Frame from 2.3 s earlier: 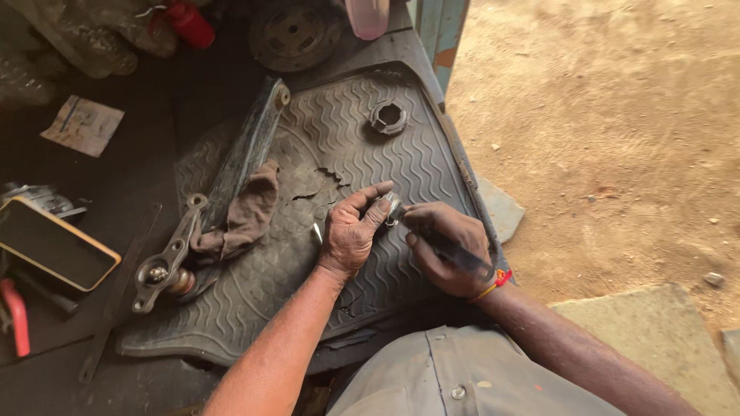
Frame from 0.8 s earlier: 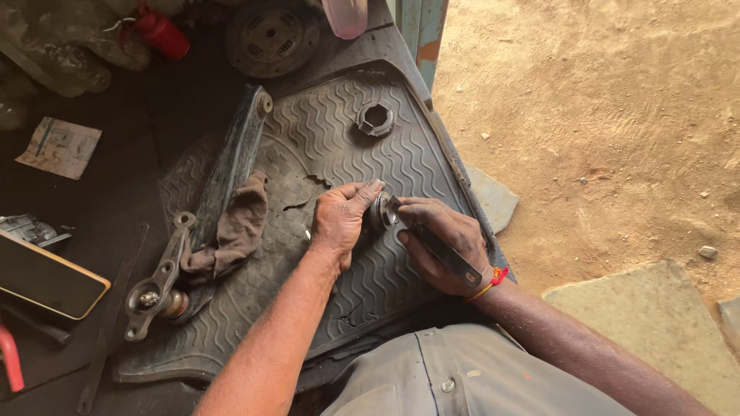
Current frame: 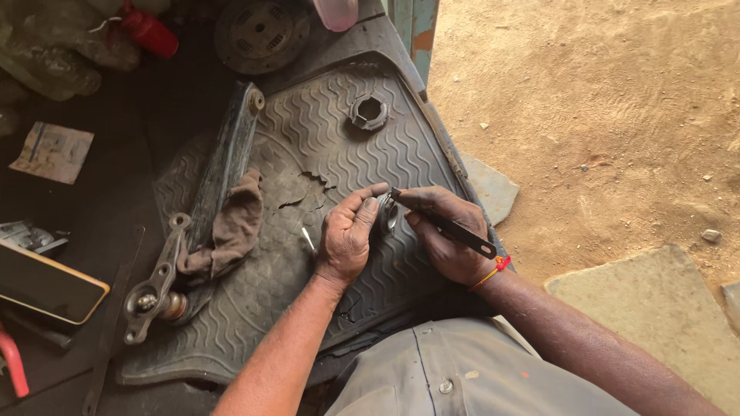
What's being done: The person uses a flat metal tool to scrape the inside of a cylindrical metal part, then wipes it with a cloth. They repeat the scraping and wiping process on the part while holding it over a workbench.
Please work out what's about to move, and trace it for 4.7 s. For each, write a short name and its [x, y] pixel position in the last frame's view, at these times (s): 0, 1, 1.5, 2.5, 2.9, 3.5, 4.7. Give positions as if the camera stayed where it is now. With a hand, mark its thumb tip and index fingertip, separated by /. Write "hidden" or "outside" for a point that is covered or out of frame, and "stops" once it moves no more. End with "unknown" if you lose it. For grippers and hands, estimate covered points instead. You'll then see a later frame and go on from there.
flat dark metal scraper blade: [445, 224] [446, 219] [445, 217] [449, 211] [448, 209] [443, 195] [469, 199]
right hand: [412, 216]/[403, 195] [412, 213]/[408, 194] [412, 210]/[410, 196] [414, 205]/[413, 193] [412, 204]/[411, 192] [407, 193]/[404, 183] [437, 197]/[439, 181]

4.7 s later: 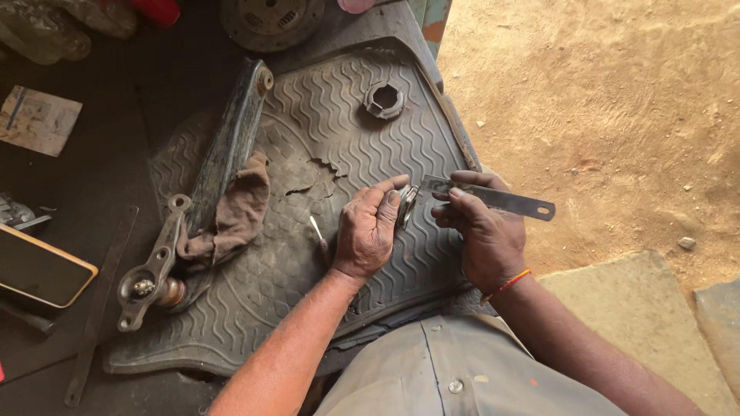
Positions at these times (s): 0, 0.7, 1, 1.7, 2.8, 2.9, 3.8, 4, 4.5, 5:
flat dark metal scraper blade: [488, 198] [481, 206] [481, 205] [484, 208] [475, 208] [473, 216] [481, 206] [489, 200] [513, 198] [548, 213]
left hand: [396, 191]/[401, 178] [398, 190]/[403, 177] [398, 190]/[403, 178] [396, 189]/[401, 177] [393, 187]/[400, 175] [392, 186]/[399, 173] [393, 189]/[400, 179] [407, 200]/[404, 180] [408, 209]/[404, 181] [407, 213]/[407, 183]
right hand: [456, 193]/[458, 176] [447, 201]/[447, 185] [450, 198]/[450, 182] [450, 201]/[449, 186] [447, 201]/[446, 184] [441, 206]/[441, 190] [449, 200]/[449, 182] [455, 194]/[459, 176] [478, 202]/[481, 189] [504, 214]/[503, 191]

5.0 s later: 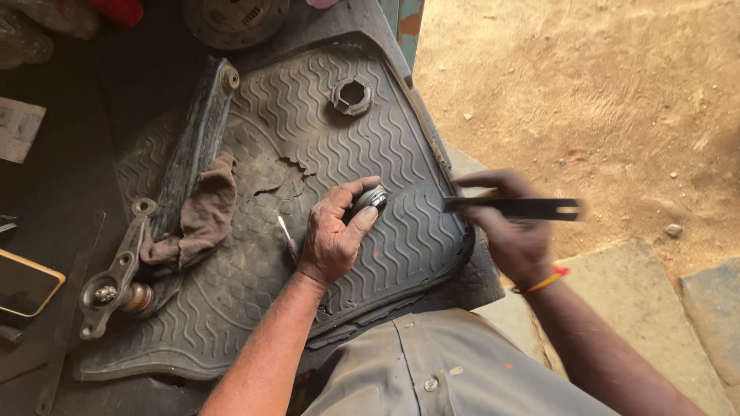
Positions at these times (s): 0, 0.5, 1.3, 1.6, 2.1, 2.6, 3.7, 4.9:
flat dark metal scraper blade: [512, 208] [470, 193] [445, 177] [437, 183] [452, 165] [471, 183] [450, 184] [450, 194]
left hand: [372, 212]/[374, 182] [386, 216]/[375, 182] [386, 213]/[380, 181] [385, 212]/[381, 179] [386, 211]/[370, 171] [395, 210]/[369, 168] stops
right hand: [470, 210]/[468, 188] [426, 204]/[424, 198] [407, 186]/[412, 182] [404, 190]/[407, 187] [418, 174]/[421, 171] [430, 187]/[436, 174] [416, 182]/[416, 172] [412, 192]/[414, 184]

